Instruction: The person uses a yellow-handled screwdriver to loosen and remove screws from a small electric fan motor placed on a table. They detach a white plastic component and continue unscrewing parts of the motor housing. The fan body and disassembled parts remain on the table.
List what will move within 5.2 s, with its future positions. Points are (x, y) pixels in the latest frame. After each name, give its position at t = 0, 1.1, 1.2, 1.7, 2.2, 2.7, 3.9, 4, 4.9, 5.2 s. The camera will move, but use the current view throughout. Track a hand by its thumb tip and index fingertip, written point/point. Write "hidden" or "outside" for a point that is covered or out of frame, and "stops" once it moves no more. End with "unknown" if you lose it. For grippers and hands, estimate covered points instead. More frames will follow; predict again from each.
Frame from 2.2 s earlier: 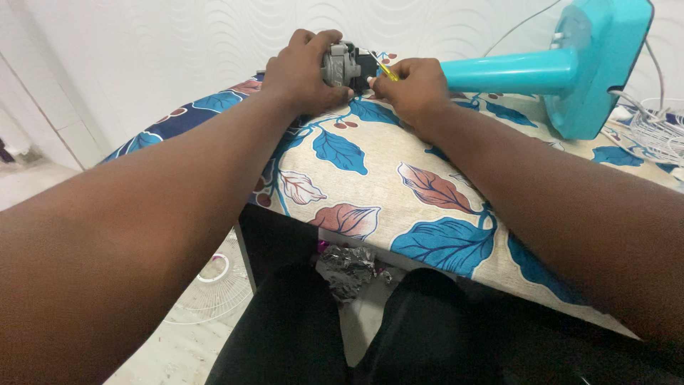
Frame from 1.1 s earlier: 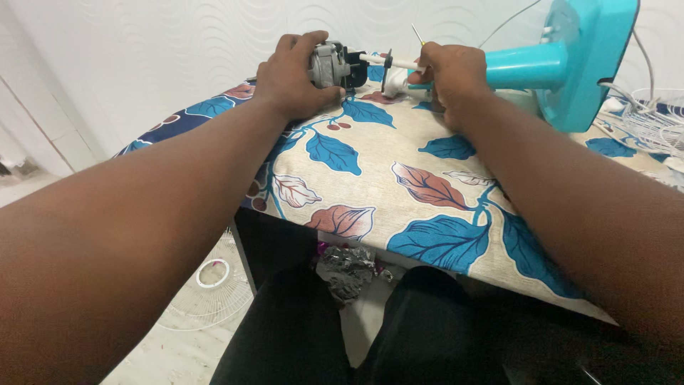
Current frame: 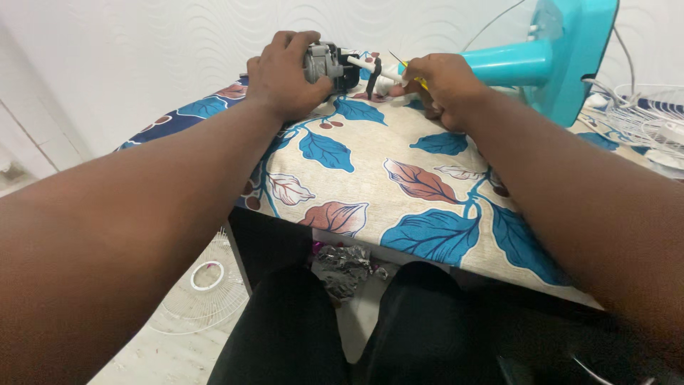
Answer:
grey metal fan motor: (323, 65) (340, 66) (340, 66) (340, 66) (340, 66) (340, 66) (335, 60) (336, 60) (352, 75) (357, 82)
yellow-handled screwdriver: (407, 67) (521, 103) (529, 97) hidden hidden hidden (447, 105) (437, 100) (431, 87) (431, 88)
white plastic rod with black bracket: (376, 71) (484, 103) (493, 104) (580, 120) (642, 134) (642, 132) (619, 145) stops
left hand: (322, 85)/(314, 37) (472, 97)/(467, 99) (481, 97)/(475, 99) (567, 105)/(551, 116) (618, 124)/(595, 129) (594, 121)/(588, 125) (348, 54)/(305, 44) (348, 58)/(307, 46) (348, 40)/(326, 37) (351, 41)/(329, 25)
right hand: (407, 74)/(406, 73) (510, 92)/(507, 102) (519, 96)/(517, 110) (607, 123)/(608, 137) (678, 130)/outside outside (448, 119)/(447, 100) (435, 115)/(437, 101) (430, 101)/(432, 107) (430, 102)/(433, 107)

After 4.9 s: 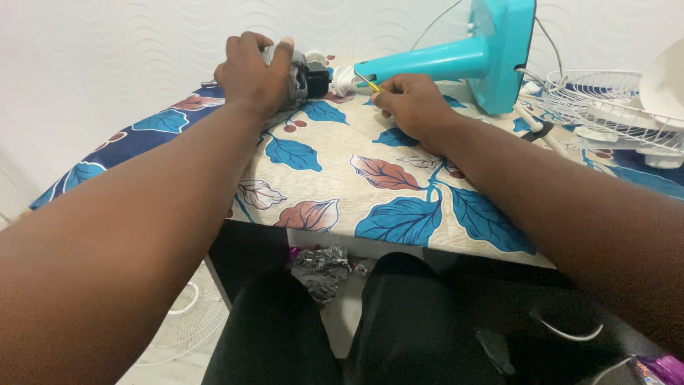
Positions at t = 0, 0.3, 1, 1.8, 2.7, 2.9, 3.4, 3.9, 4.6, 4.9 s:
grey metal fan motor: (298, 79) (302, 85) (296, 76) (305, 76) (313, 81) stops
white plastic disc: (314, 59) (315, 68) (317, 90) (331, 85) (335, 89) stops
small metal screw: hidden hidden (318, 88) (332, 85) (337, 88) stops
left hand: (288, 44)/(266, 42) (290, 45)/(266, 30) (283, 32)/(271, 27) (290, 50)/(281, 38) (303, 73)/(305, 48) (302, 74)/(309, 56) (306, 74)/(308, 42) (304, 76)/(298, 41) (314, 77)/(300, 46) (313, 78)/(302, 46)
right hand: (374, 100)/(377, 105) (375, 100)/(378, 106) (371, 99)/(374, 100) (366, 98)/(379, 83) (362, 90)/(371, 84) (360, 90)/(371, 82) (362, 90)/(372, 84) (362, 88)/(373, 86) (364, 90)/(379, 102) (355, 96)/(372, 97)

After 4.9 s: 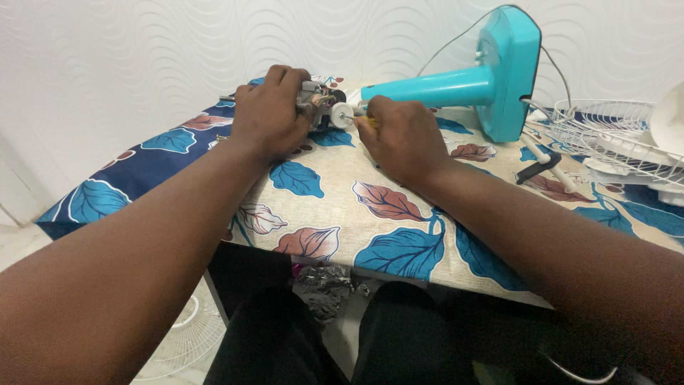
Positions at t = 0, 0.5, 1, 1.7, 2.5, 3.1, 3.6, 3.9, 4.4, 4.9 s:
right hand: (356, 124)/(373, 125) (357, 113)/(377, 118) (358, 125)/(368, 109) (359, 117)/(362, 106) (359, 126)/(360, 92) (362, 129)/(355, 96) (365, 127)/(355, 97) (356, 116)/(361, 94) (362, 133)/(361, 104) (364, 132)/(369, 115)

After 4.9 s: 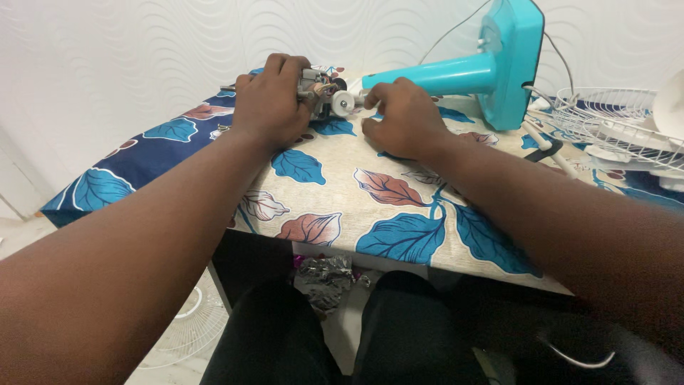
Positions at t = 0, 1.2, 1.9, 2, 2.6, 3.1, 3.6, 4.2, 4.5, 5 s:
grey metal fan motor: (315, 93) (314, 93) (313, 93) (314, 93) (309, 87) (305, 82) (308, 85) (316, 79) (318, 78) (320, 89)
left hand: (311, 99)/(306, 66) (317, 93)/(305, 65) (318, 94)/(305, 65) (318, 94)/(304, 66) (312, 95)/(305, 61) (304, 89)/(285, 67) (309, 91)/(314, 77) (315, 97)/(321, 87) (315, 92)/(320, 87) (313, 100)/(310, 99)
right hand: (367, 124)/(371, 106) (341, 110)/(351, 102) (345, 108)/(349, 104) (340, 106)/(345, 99) (328, 107)/(328, 98) (323, 111)/(318, 102) (317, 101)/(319, 96) (321, 97)/(324, 89) (322, 91)/(331, 82) (326, 77)/(330, 67)

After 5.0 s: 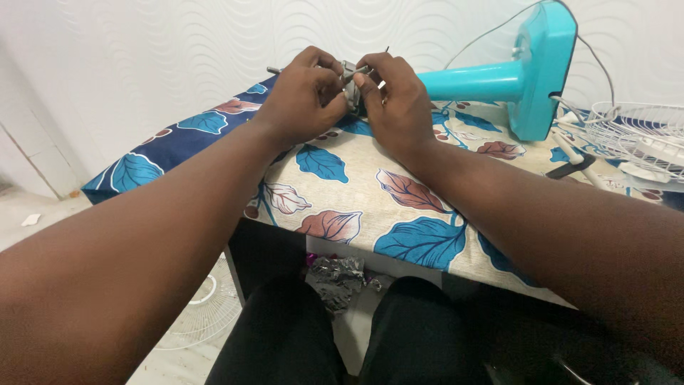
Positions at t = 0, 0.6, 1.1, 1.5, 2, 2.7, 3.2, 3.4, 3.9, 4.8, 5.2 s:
grey metal fan motor: (351, 88) (337, 97) (335, 98) (334, 97) (338, 91) (335, 83) (331, 83) (334, 83) (334, 83) (336, 82) (340, 84)
white plastic disc: hidden hidden hidden hidden hidden (365, 88) (366, 91) (368, 97) (369, 97) (385, 86) (429, 101)
left hand: (343, 98)/(340, 97) (251, 124)/(244, 114) (237, 137)/(236, 130) (239, 137)/(237, 130) (326, 110)/(316, 63) (332, 87)/(313, 50) (340, 102)/(318, 58) (336, 106)/(319, 59) (335, 106)/(321, 56) stops
right hand: (358, 76)/(362, 65) (359, 84)/(363, 76) (359, 86)/(363, 77) (357, 86)/(363, 77) (359, 79)/(364, 70) (384, 96)/(396, 70) (370, 112)/(385, 85) (360, 114)/(372, 80) (364, 113)/(375, 87) (378, 101)/(395, 74) (419, 113)/(434, 100)

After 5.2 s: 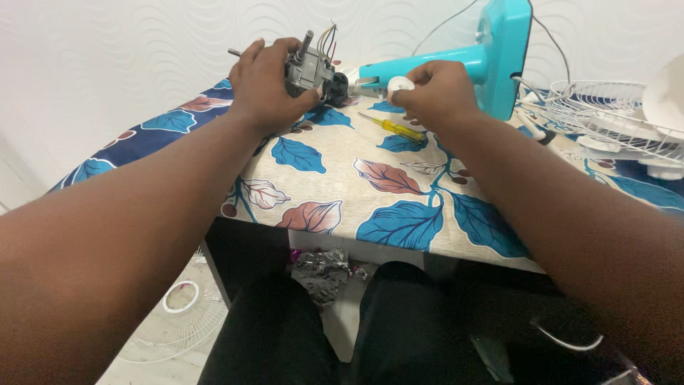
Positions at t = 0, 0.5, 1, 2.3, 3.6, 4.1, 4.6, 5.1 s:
yellow-handled screwdriver: (394, 127) (394, 127) (394, 127) (394, 127) (377, 86) (368, 82) (365, 81) (353, 79)
white plastic disc: (400, 89) (421, 109) (455, 117) hidden hidden (478, 132) stops
left hand: (312, 97)/(296, 46) (315, 96)/(296, 43) (314, 95)/(295, 44) (312, 91)/(291, 44) (293, 93)/(261, 48) (276, 75)/(270, 61) (264, 72)/(267, 66) (270, 102)/(277, 79)
right hand: (391, 101)/(405, 88) (410, 117)/(432, 104) (446, 124)/(464, 112) (418, 133)/(431, 118) (389, 90)/(388, 96) (381, 85)/(379, 92) (376, 86)/(374, 91) (361, 86)/(365, 90)

